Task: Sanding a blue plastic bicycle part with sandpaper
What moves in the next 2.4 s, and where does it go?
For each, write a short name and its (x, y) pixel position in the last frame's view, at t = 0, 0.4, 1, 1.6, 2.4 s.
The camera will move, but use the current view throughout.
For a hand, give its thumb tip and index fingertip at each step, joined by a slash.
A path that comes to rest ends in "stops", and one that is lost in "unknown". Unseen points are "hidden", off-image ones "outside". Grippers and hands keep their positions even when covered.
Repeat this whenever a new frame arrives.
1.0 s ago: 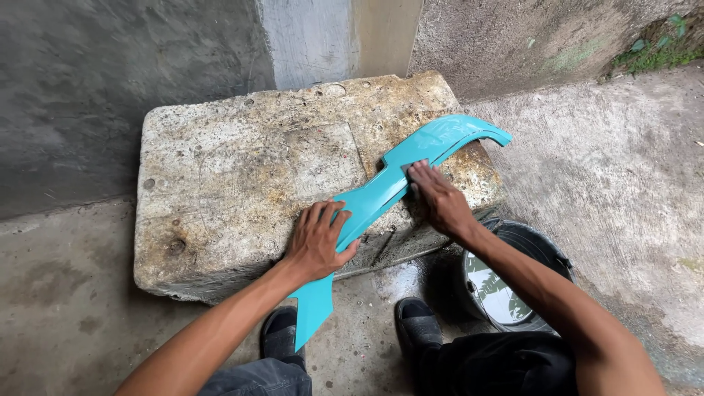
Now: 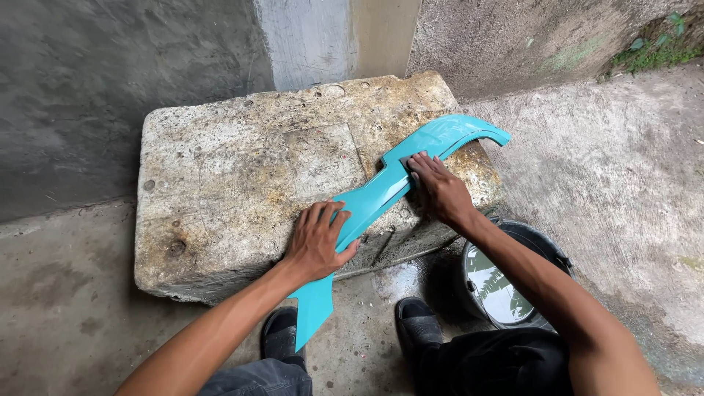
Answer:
small dark piece of sandpaper: (408, 166) (395, 181) (409, 167) (411, 166) (393, 185)
right hand: (414, 177)/(410, 161) (399, 200)/(391, 180) (412, 180)/(407, 164) (417, 181)/(413, 164) (401, 207)/(390, 185)

